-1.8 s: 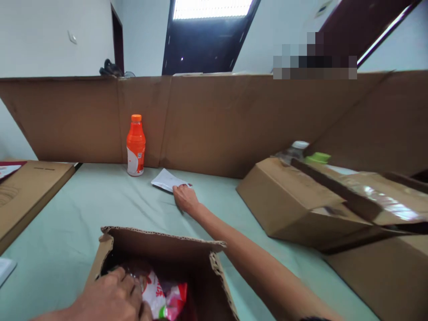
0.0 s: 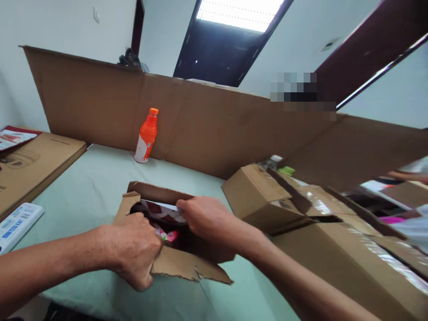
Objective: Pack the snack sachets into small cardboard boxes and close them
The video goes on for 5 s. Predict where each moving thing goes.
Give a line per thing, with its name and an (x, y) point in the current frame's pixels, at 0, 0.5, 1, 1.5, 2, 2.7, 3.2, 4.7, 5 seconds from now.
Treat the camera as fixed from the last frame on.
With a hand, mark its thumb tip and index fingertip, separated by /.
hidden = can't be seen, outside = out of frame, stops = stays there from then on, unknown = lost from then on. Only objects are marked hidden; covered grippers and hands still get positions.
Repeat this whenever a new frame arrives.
small cardboard box: (177, 243) (173, 239) (173, 242) (173, 236) (172, 237) (164, 234) (164, 230) (236, 273) (318, 282)
white and brown Super Meal sachet: (164, 213) (153, 214) (152, 214) (160, 218) (162, 218) (168, 217) (168, 217) hidden hidden
left hand: (147, 273)/(146, 256) (148, 274)/(147, 253) (148, 275)/(147, 253) (146, 274)/(149, 251) (147, 272)/(151, 253) (124, 235)/(132, 202) (128, 218)/(130, 195) (197, 232)/(201, 221) (219, 243)/(216, 225)
right hand: (191, 215)/(186, 220) (169, 216)/(168, 218) (168, 217)/(169, 219) (185, 220)/(183, 223) unknown

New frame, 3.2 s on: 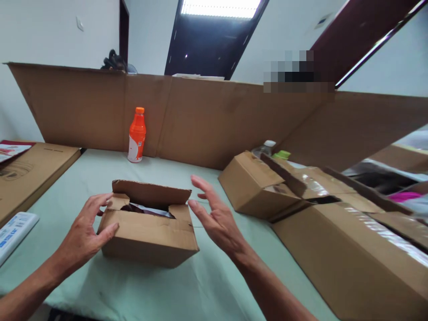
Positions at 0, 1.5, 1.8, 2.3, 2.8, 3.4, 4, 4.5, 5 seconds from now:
small cardboard box: (150, 227) (223, 264) (311, 267) (309, 248) (318, 248) stops
left hand: (113, 219)/(114, 196) (183, 227)/(188, 215) (210, 236)/(208, 218) (190, 254)/(199, 245) (193, 258)/(200, 244) (198, 261)/(202, 245) (203, 261)/(203, 245) (196, 257)/(205, 244) (191, 257)/(201, 243)
right hand: (190, 202)/(186, 185) (257, 306)/(260, 267) (344, 299)/(362, 283) (333, 270)/(366, 263) (221, 252)/(219, 235) (192, 245)/(183, 231) (192, 244)/(183, 229) (193, 243)/(184, 228) (206, 242)/(192, 234)

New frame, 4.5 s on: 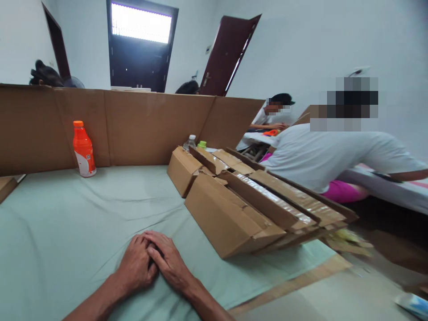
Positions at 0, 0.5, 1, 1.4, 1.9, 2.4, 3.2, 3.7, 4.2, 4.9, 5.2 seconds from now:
small cardboard box: (227, 216) (227, 216) (223, 213) (224, 213) (209, 212) (144, 241) (131, 245) (133, 245) (136, 247) stops
left hand: (157, 261)/(162, 244) (154, 262)/(160, 244) (152, 262)/(158, 246) (152, 262)/(159, 245) (146, 245)/(148, 229) (85, 238)/(96, 220) (88, 261)/(94, 259) (92, 267)/(97, 266) (92, 267)/(97, 266) (93, 266)/(100, 260) (94, 266)/(98, 266)
right hand: (150, 249)/(142, 237) (159, 244)/(148, 240) (224, 205)/(225, 195) (232, 206)/(232, 192) (202, 214)/(193, 213) (164, 253)/(153, 257) (153, 253)/(144, 259) (147, 248)/(140, 262) (140, 249)/(127, 243) (128, 237)/(115, 228) (128, 231)/(122, 231)

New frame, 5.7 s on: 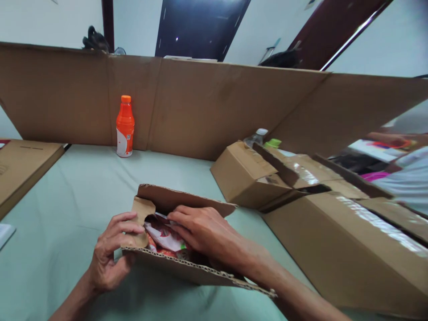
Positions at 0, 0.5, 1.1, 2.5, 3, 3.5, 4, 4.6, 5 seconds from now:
small cardboard box: (181, 245) (180, 242) (181, 246) (182, 244) (184, 244) (179, 255) (180, 246) (181, 247) (183, 250)
white and brown Super Meal sachet: (157, 218) (157, 218) (157, 218) (157, 218) (157, 218) (157, 218) (157, 218) (160, 231) (183, 203)
pink and white snack sachet: (165, 236) (158, 234) (157, 233) (265, 199) (208, 185) (145, 159) stops
right hand: (176, 225)/(174, 230) (164, 248)/(166, 245) (165, 241)/(170, 243) (281, 190)/(286, 189) (213, 182)/(210, 183) (214, 204)/(204, 203) (178, 233)/(165, 222) (175, 221)/(171, 229) (210, 202)/(207, 206)

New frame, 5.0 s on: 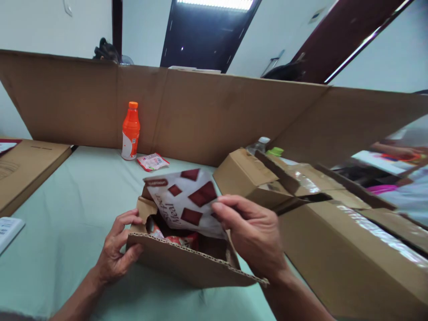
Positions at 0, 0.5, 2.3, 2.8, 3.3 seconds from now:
small cardboard box: (186, 247) (185, 247) (178, 246) (184, 256) (180, 244)
white and brown Super Meal sachet: (187, 202) (201, 202) (158, 159) stops
red snack bag: (173, 238) (173, 238) (166, 241) (153, 190) (144, 153)
left hand: (140, 246)/(145, 242) (140, 245)/(145, 241) (136, 253)/(142, 255) (135, 251)/(141, 253) (135, 255)/(143, 253)
right hand: (212, 203)/(210, 207) (222, 200)/(220, 204) (178, 239)/(180, 253) unknown

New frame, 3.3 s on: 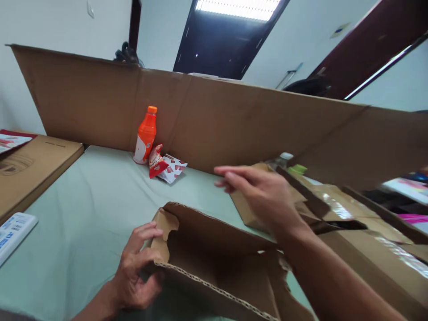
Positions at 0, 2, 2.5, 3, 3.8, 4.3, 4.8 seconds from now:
small cardboard box: (217, 267) hidden hidden (67, 132) stops
small cardboard box: (257, 201) (257, 201) (268, 190) (226, 204) (198, 285) (199, 283) (196, 286)
pair of white and brown Super Meal sachets: hidden hidden hidden hidden (183, 253) (179, 249) (250, 223)
right hand: (223, 167)/(220, 169) (208, 237)/(198, 232) (288, 193)/(304, 181) (271, 219)/(261, 214) (207, 267)/(196, 250) (204, 256)/(201, 269) (279, 236)/(272, 244)

